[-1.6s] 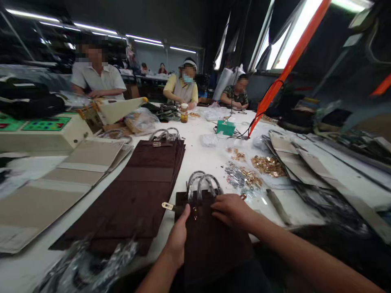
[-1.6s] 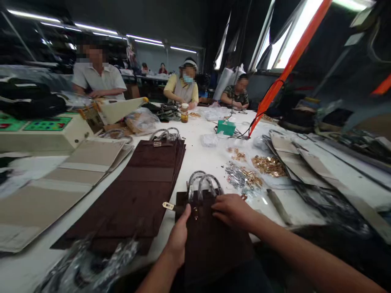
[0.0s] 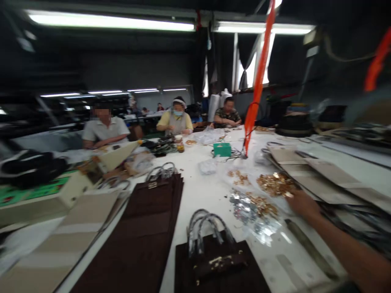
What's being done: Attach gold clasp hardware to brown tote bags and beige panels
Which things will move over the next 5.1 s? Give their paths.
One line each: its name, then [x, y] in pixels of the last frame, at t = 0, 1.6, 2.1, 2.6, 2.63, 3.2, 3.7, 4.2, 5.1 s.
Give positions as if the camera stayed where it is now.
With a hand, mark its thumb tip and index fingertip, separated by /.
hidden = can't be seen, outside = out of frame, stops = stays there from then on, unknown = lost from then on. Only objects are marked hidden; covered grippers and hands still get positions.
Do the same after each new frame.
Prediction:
long brown tote panel with gold clasp: hidden outside outside outside outside outside [155, 291] [147, 276] [163, 250]
small gold strap fitting: hidden hidden hidden hidden hidden hidden [222, 249] [207, 235] [205, 227]

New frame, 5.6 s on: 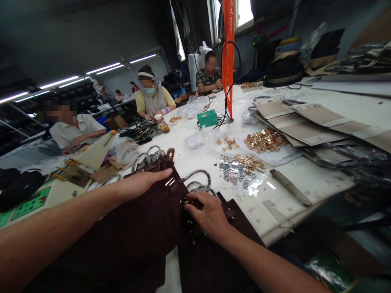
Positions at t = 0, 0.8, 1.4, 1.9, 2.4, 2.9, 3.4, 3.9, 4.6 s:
long brown tote panel with gold clasp: [137, 232] [140, 224] [139, 231] [139, 231] [135, 235] [136, 235] [136, 235] [135, 236] [116, 281]
left hand: [174, 171]/[178, 190] [172, 171]/[175, 188] [171, 173]/[176, 189] [172, 174]/[180, 190] [171, 173]/[177, 190] [172, 175]/[178, 191] [171, 175]/[179, 192] [174, 176]/[179, 190] [149, 251]/[150, 241]
right hand: [186, 206]/[184, 199] [185, 205]/[185, 204] [184, 206]/[184, 207] [182, 208]/[185, 212] [184, 209]/[184, 206] [183, 206]/[181, 206] [183, 208]/[182, 209] [182, 207]/[181, 208] [202, 220]/[202, 213]

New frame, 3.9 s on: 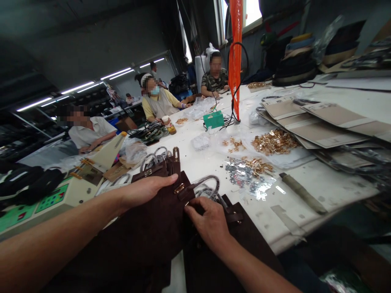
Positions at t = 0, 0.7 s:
long brown tote panel with gold clasp: [144, 234] [126, 275]
left hand: [181, 177]/[186, 191] [156, 249]/[157, 240]
right hand: [188, 207]/[187, 208] [208, 222]/[208, 215]

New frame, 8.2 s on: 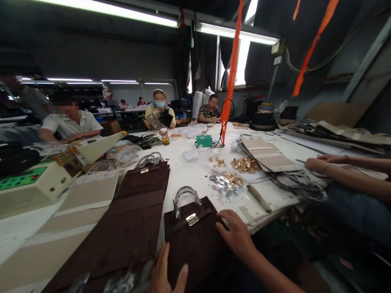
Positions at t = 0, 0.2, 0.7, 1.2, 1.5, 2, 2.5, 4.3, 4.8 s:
brown tote bag with wrapped handles: [197, 244] [202, 245] [208, 243] [207, 237] [204, 243] [203, 257] [199, 255] [202, 241] hidden
small gold strap fitting: hidden hidden hidden hidden [231, 184] [192, 234] [192, 236] [181, 231] [181, 231]
right hand: [219, 224]/[215, 218] [223, 226]/[221, 215] [225, 217]/[222, 213] [232, 186]/[231, 184] [231, 185]/[231, 185] [189, 239]/[194, 242] [189, 239]/[193, 242] [201, 211]/[199, 211] [232, 182]/[231, 178]

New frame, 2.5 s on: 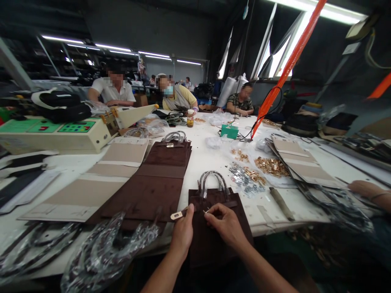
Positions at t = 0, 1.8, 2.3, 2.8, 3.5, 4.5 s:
brown tote bag with wrapped handles: [213, 230] [217, 219] hidden hidden [215, 224] [212, 215]
small gold strap fitting: [206, 212] [196, 204] [196, 204] [196, 204] [196, 204] hidden
small gold strap fitting: hidden hidden hidden [254, 171] [223, 208] [224, 213]
left hand: [192, 203]/[196, 209] [188, 205]/[189, 202] unknown
right hand: [206, 213]/[210, 217] [222, 193]/[219, 193] [252, 177]/[252, 173] [256, 171]/[253, 172] [227, 207]/[220, 205] [227, 218]/[221, 210]

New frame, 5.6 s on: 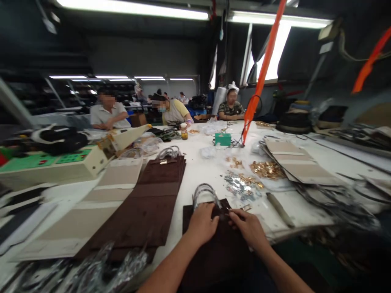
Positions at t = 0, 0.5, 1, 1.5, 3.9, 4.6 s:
brown tote bag with wrapped handles: [214, 244] [217, 245] [217, 250] [221, 248] hidden [216, 232]
left hand: [220, 217]/[219, 207] [224, 214]/[221, 210] [226, 213]/[223, 212] [227, 214]/[224, 214] unknown
right hand: [232, 214]/[229, 214] [236, 217]/[234, 217] [235, 220]/[233, 221] [235, 220]/[235, 220] [277, 179]/[275, 173] [229, 209]/[224, 209]

